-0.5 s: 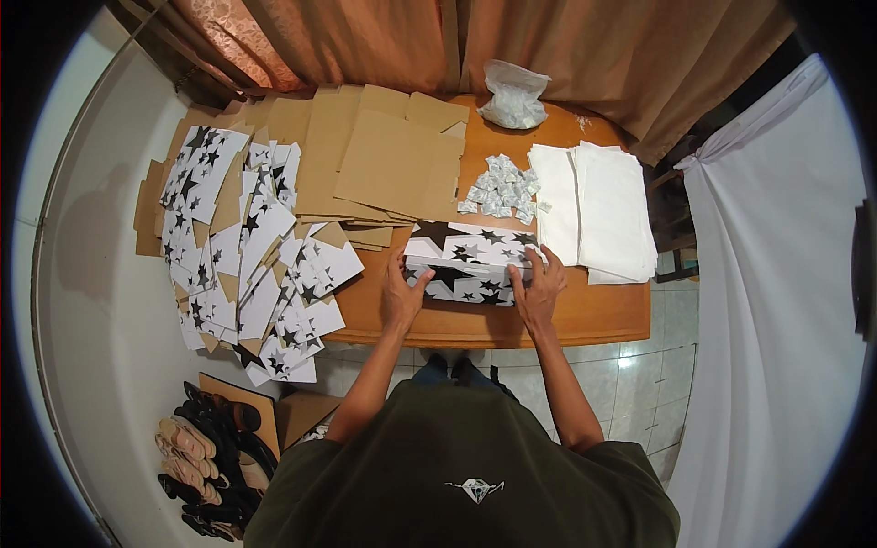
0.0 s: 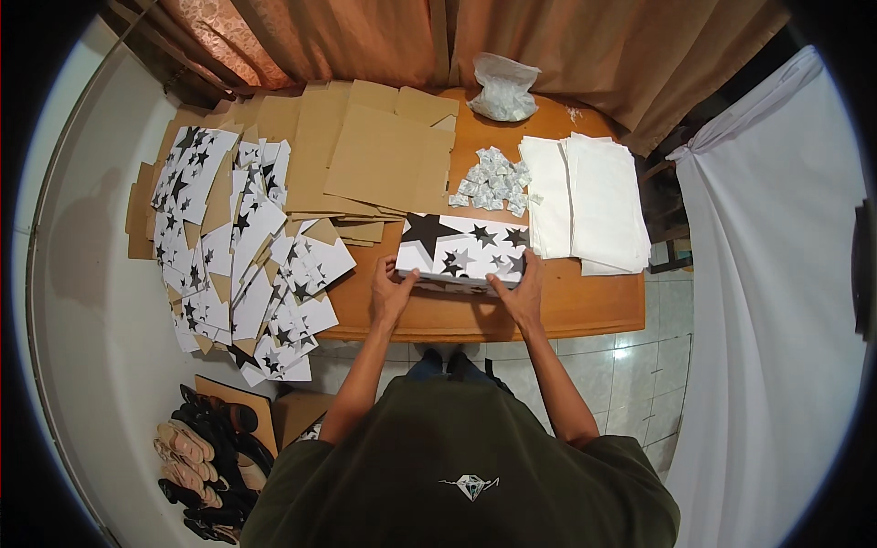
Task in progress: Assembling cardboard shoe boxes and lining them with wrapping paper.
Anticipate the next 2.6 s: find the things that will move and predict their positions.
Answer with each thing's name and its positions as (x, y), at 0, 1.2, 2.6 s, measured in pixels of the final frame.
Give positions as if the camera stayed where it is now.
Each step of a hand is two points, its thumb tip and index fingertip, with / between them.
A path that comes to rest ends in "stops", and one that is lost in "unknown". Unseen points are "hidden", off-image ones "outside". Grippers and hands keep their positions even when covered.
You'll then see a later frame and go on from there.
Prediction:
white shoe box with black stars: (462, 252) (463, 243) (463, 231)
left hand: (418, 270)/(400, 258) (411, 267)/(395, 255) (447, 262)/(459, 244)
right hand: (493, 275)/(529, 250) (485, 288)/(493, 275) (476, 285)/(486, 257)

